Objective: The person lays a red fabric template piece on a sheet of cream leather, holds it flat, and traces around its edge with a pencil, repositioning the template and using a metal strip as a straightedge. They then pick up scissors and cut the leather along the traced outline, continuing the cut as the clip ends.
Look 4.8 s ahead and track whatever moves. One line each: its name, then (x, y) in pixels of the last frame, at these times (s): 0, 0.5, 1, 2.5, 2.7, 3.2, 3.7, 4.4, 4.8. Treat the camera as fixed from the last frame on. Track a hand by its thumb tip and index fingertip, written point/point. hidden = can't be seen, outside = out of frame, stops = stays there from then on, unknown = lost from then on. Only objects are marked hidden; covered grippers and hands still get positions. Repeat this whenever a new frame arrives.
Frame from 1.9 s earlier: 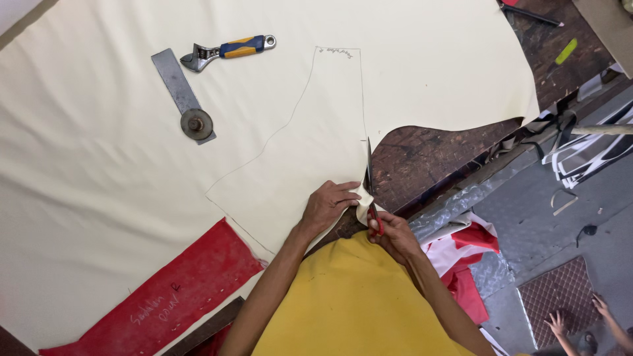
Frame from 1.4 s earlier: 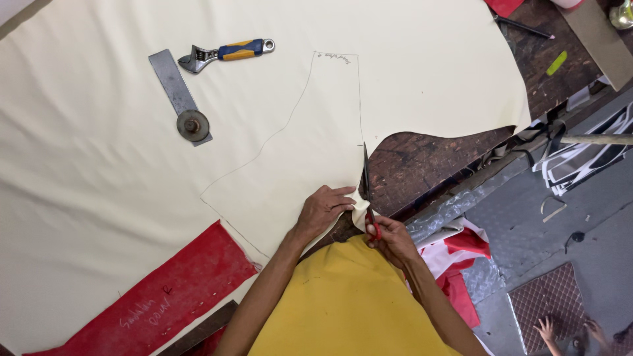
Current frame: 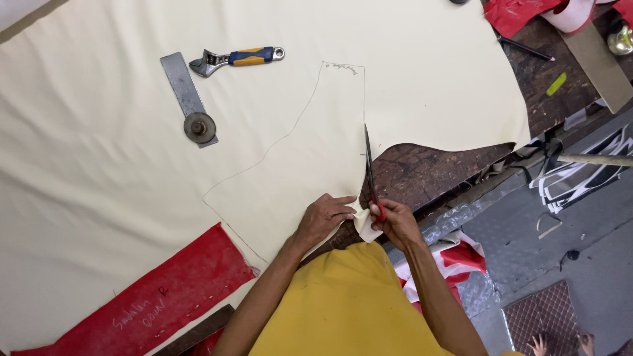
red-handled scissors: (372, 180) (370, 172) (368, 161) (369, 128) (370, 126) (370, 121) (370, 121) (401, 188) (436, 165)
left hand: (351, 217)/(353, 213) (350, 217)/(352, 212) (349, 217)/(351, 211) (349, 216)/(351, 212) (350, 215)/(351, 211) (350, 215)/(351, 210) (351, 215)/(352, 211) (368, 224)/(357, 230) (384, 199)/(376, 219)
right hand: (375, 205)/(371, 204) (372, 196)/(369, 196) (371, 185)/(367, 186) (371, 152)/(367, 153) (372, 151)/(367, 151) (372, 144)/(367, 144) (370, 143)/(366, 145) (413, 212)/(410, 209) (465, 178)/(454, 173)

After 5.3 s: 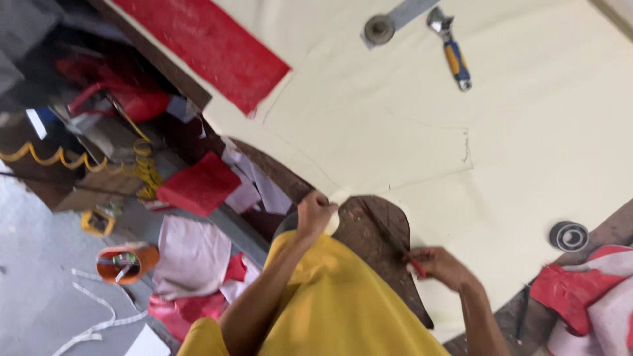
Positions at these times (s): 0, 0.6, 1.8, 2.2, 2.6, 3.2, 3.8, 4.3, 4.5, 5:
red-handled scissors: (396, 243) (401, 217) (396, 205) (396, 208) (395, 212) (391, 220) (382, 219) (374, 215) (372, 215) (363, 211)
cream leather offcut strip: hidden (337, 223) (338, 223) (337, 225) (337, 224) (336, 222) (336, 219) (332, 204) (331, 198) (327, 190)
left hand: (335, 204)/(326, 203) (355, 203)/(352, 204) (356, 202)/(353, 208) (355, 201)/(352, 205) (355, 202)/(352, 205) (353, 200)/(350, 204) stops
right hand: (408, 268)/(404, 257) (428, 238)/(422, 236) (428, 221)/(421, 214) (426, 227)/(420, 219) (423, 231)/(419, 228) (416, 242)/(414, 239) (403, 245)/(401, 239) (394, 242)/(394, 237) (390, 242)/(390, 239) (378, 236)/(378, 232)

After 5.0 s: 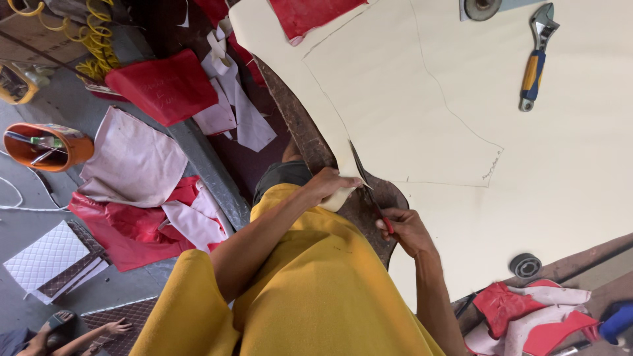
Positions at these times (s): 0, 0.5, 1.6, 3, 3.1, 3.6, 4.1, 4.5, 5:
red-handled scissors: (369, 193) (365, 178) (355, 141) (336, 104) (334, 101) (329, 89) (302, 51) (288, 36) (345, 158)
cream leather offcut strip: (342, 160) (340, 156) (334, 141) (324, 118) (323, 115) (319, 105) (312, 98) (292, 86) (156, 63)
left hand: (363, 182)/(361, 186) (359, 183)/(357, 187) (357, 184)/(355, 187) (358, 187)/(353, 188) (358, 187)/(352, 187) (357, 187)/(352, 188) (359, 187)/(355, 190) (319, 164)/(320, 164) (232, 82)/(231, 59)
right hand: (377, 222)/(376, 216) (372, 208)/(371, 202) (366, 171)/(365, 166) (348, 132)/(348, 130) (346, 129)/(346, 127) (341, 117)/(341, 116) (319, 78)/(315, 78) (307, 79)/(302, 75) (341, 191)/(341, 187)

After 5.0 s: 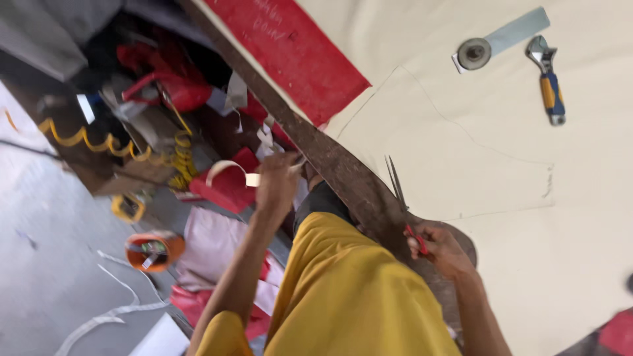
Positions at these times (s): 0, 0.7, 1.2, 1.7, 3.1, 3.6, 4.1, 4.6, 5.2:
red-handled scissors: (405, 210) (309, 190) (299, 164) (300, 164) (304, 158) (314, 145) (325, 130) (338, 115) (347, 104)
left hand: (296, 172)/(293, 156) (309, 132)/(313, 125) (304, 126)/(304, 121) stops
right hand: (409, 241)/(408, 237) (292, 218)/(294, 222) (275, 182)/(279, 181) (277, 182)/(281, 180) (279, 177)/(284, 176) (287, 164)/(293, 164) (300, 146)/(304, 146) (315, 132)/(317, 132) (324, 120)/(326, 123)

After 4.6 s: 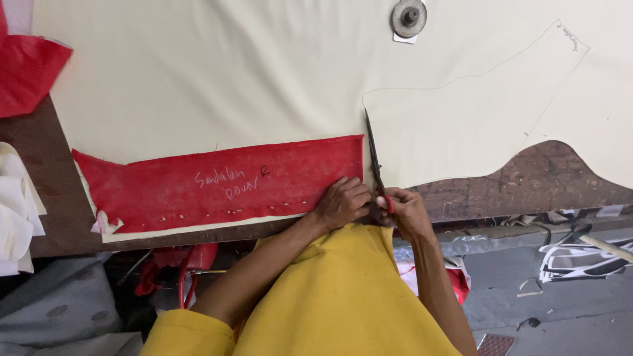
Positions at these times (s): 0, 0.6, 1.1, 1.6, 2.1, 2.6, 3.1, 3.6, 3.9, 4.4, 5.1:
red-handled scissors: (376, 165) (373, 152) (374, 156) (427, 208) (535, 180) (567, 143) (591, 113) (632, 103) outside outside (627, 78)
left hand: (370, 209)/(364, 202) (370, 206)/(368, 200) (369, 206)/(366, 199) (376, 206)/(373, 198) (520, 143)/(524, 123) (562, 86)/(569, 74) (566, 93)/(580, 74) (586, 90)/(599, 73) (593, 86)/(599, 71) (586, 89)/(596, 75) (587, 88)/(596, 74)
right hand: (379, 198)/(377, 195) (376, 185)/(375, 181) (378, 190)/(377, 187) (422, 241)/(418, 236) (531, 208)/(523, 204) (587, 172)/(569, 170) (623, 137)/(600, 140) outside outside outside outside

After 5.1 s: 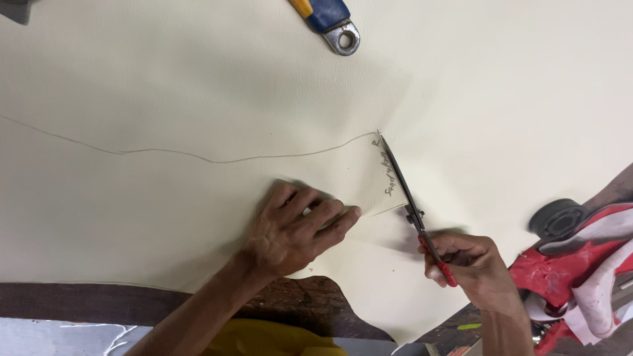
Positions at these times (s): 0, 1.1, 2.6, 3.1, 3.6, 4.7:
red-handled scissors: (414, 215) (414, 212) (499, 112) (511, 95) (504, 94) (440, 122)
left hand: (338, 225)/(355, 213) (344, 215)/(353, 206) (380, 204)/(383, 194) (380, 202)/(382, 194) stops
right hand: (431, 265)/(424, 247) (429, 266)/(423, 248) (582, 134)/(557, 110) (599, 120)/(574, 93) (575, 122)/(554, 93) (506, 149)/(494, 124)

